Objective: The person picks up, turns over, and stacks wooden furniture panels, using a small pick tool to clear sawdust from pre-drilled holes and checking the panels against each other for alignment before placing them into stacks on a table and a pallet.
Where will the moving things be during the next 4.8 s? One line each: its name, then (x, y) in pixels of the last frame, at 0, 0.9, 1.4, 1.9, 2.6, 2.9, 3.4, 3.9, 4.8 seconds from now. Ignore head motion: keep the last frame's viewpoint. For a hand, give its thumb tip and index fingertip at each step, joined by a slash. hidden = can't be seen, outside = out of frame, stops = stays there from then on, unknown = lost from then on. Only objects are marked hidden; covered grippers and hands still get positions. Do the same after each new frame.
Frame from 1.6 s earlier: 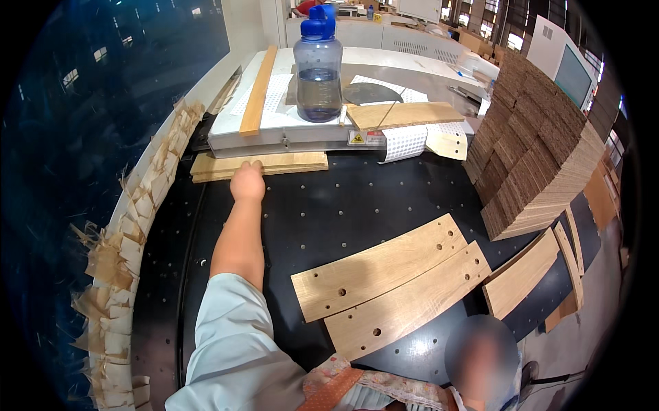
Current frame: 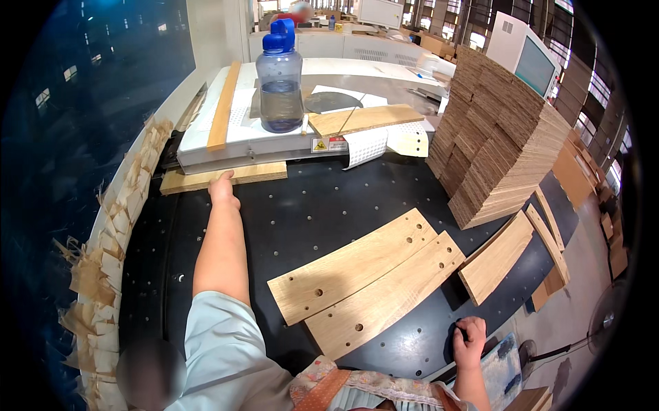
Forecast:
small bundle of plain wooden panels: (223, 177) (226, 193) stops
wooden panel with drilled holes: (389, 294) (389, 294) (403, 289) (400, 290) (408, 279) (407, 282) (396, 296) (385, 303) (417, 281)
left hand: (232, 172)/(221, 178) (236, 185)/(235, 178) (352, 302)/(352, 255) (362, 326)/(361, 292) (343, 327)/(338, 284) (339, 330)/(334, 285) (329, 343)/(330, 291) (320, 347)/(322, 295) (363, 311)/(365, 256)
right hand: (458, 332)/(460, 326) (448, 329)/(452, 325) (444, 334)/(446, 330) (439, 344)/(440, 337) (430, 349)/(433, 343) stops

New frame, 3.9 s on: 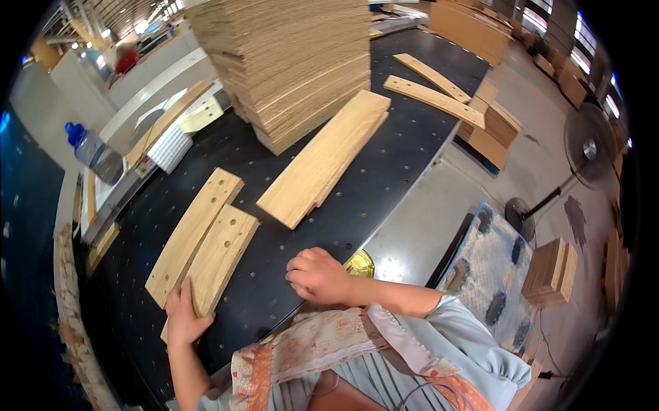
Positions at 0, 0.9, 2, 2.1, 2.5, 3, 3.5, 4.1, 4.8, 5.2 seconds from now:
wooden panel with drilled holes: (191, 233) (191, 233) (190, 223) (190, 224) (190, 224) (193, 214) (192, 231) stops
wooden panel with drilled holes: (214, 263) (218, 235) (220, 237) (220, 237) (218, 240) (212, 233) (216, 242) stops
short stack of plain wooden panels: (325, 157) (325, 157) (338, 141) (340, 144) (339, 143) (342, 136) (332, 132) (334, 139) (328, 146) (322, 147)
left hand: (213, 317)/(187, 277) (228, 274)/(203, 230) (192, 226)/(175, 223) (193, 226)/(175, 223) (193, 227)/(176, 223) (181, 216)/(167, 209) (278, 155)/(273, 150) (273, 164)/(269, 160) (263, 211)/(246, 193) (265, 209)/(263, 202)
right hand: (299, 284)/(294, 278) (303, 282)/(297, 276) (302, 211)/(286, 196) (309, 203)/(294, 189) (311, 200)/(313, 171) (301, 195)/(309, 168) (296, 187)/(318, 166) (275, 223)/(301, 180) (365, 165)/(384, 145) (365, 109)/(379, 108)

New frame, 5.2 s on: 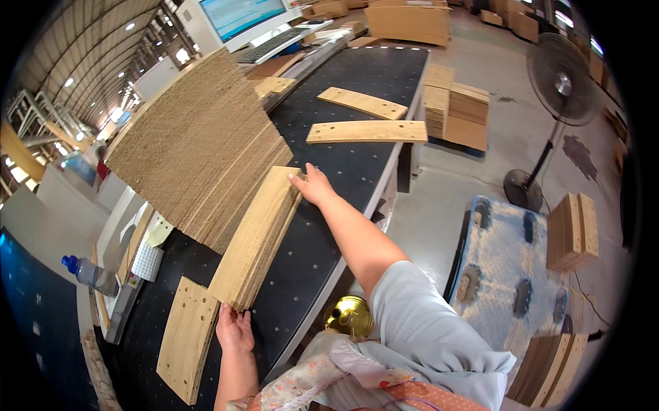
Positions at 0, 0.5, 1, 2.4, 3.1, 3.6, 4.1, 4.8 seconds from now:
short stack of plain wooden panels: (255, 234) (274, 229) (284, 223) stops
left hand: (225, 303)/(227, 294) (243, 297)/(242, 286) (265, 295)/(244, 288) (267, 295)/(243, 286) (268, 292)/(243, 285) (262, 293)/(242, 286) (262, 291)/(236, 285) (256, 291)/(242, 288)
right hand: (288, 178)/(308, 166) (304, 173)/(316, 168) (313, 167)/(324, 160) stops

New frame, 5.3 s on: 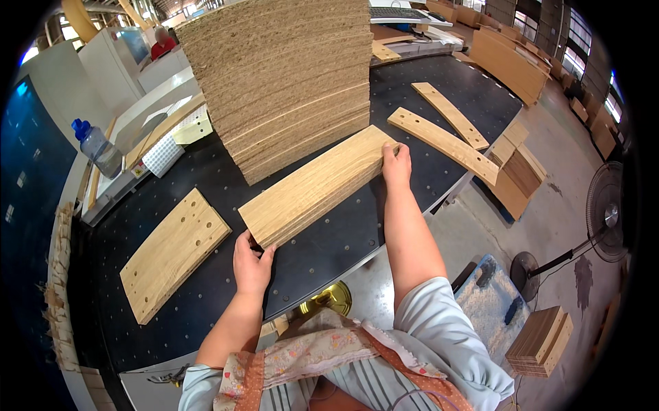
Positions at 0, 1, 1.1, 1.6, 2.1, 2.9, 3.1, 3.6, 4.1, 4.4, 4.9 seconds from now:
short stack of plain wooden panels: (317, 185) (313, 184) (312, 184) (314, 184) (329, 179) (341, 173) stops
wooden panel with drilled holes: (445, 144) (445, 144) (445, 144) (445, 144) (445, 144) (424, 157) (422, 156) (411, 151) stops
wooden panel with drilled holes: (451, 115) (451, 115) (451, 115) (451, 115) (451, 115) (451, 115) (451, 115) (451, 115) (449, 125) (440, 142) (427, 152)
left hand: (273, 247)/(254, 231) (253, 240)/(249, 241) (253, 240)/(249, 241) (255, 239)/(251, 238) (226, 234)/(235, 236) (187, 241)/(193, 239) (184, 245)/(191, 241) (193, 257)/(203, 254) (244, 290)/(241, 282) (405, 209)/(399, 202) (454, 182)/(437, 156)
right hand: (386, 144)/(396, 144) (379, 147)/(391, 143) (379, 147)/(391, 143) (381, 148)/(395, 144) (503, 179)/(500, 179) (451, 193)/(445, 190) (444, 193)/(439, 185) (455, 189)/(451, 180) (454, 166)/(457, 146) (461, 195)/(456, 172) (474, 186)/(468, 169)

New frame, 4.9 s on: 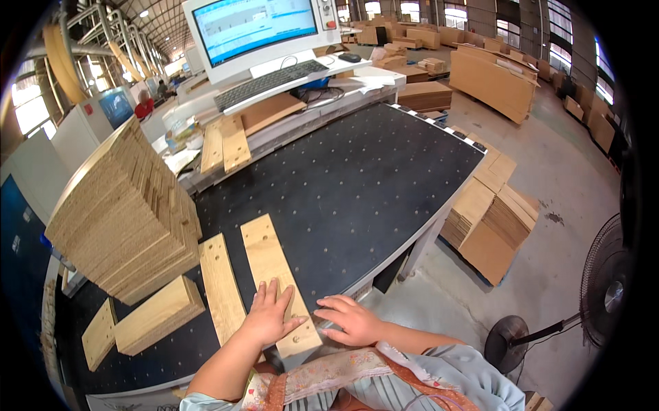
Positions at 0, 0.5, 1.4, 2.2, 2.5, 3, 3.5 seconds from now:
wooden panel with drilled holes: (276, 283) (276, 278) (266, 271) stops
left hand: (304, 322)/(289, 287) (307, 318)/(291, 285) (341, 296)/(324, 284) (335, 302)/(323, 293) (333, 303)/(321, 294) stops
right hand: (327, 331)/(319, 311) (337, 286)/(330, 274) (334, 88)/(326, 72) (325, 85)/(319, 72) stops

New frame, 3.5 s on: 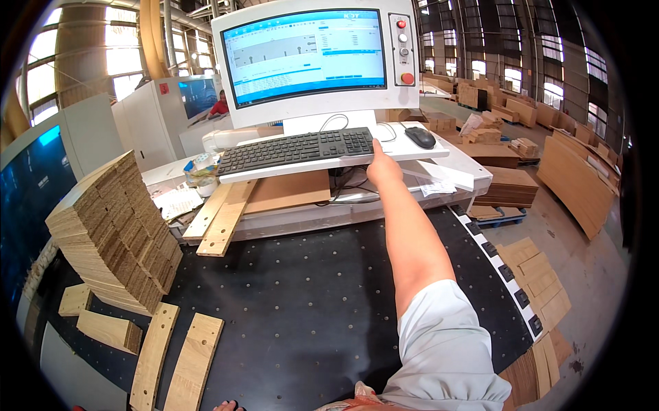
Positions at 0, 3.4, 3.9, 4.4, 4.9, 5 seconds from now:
right hand: (377, 166)/(378, 140) (391, 395)/(391, 394) (390, 395)/(391, 392) (388, 398)/(388, 394) (379, 398)/(382, 393) (376, 394)/(378, 390)

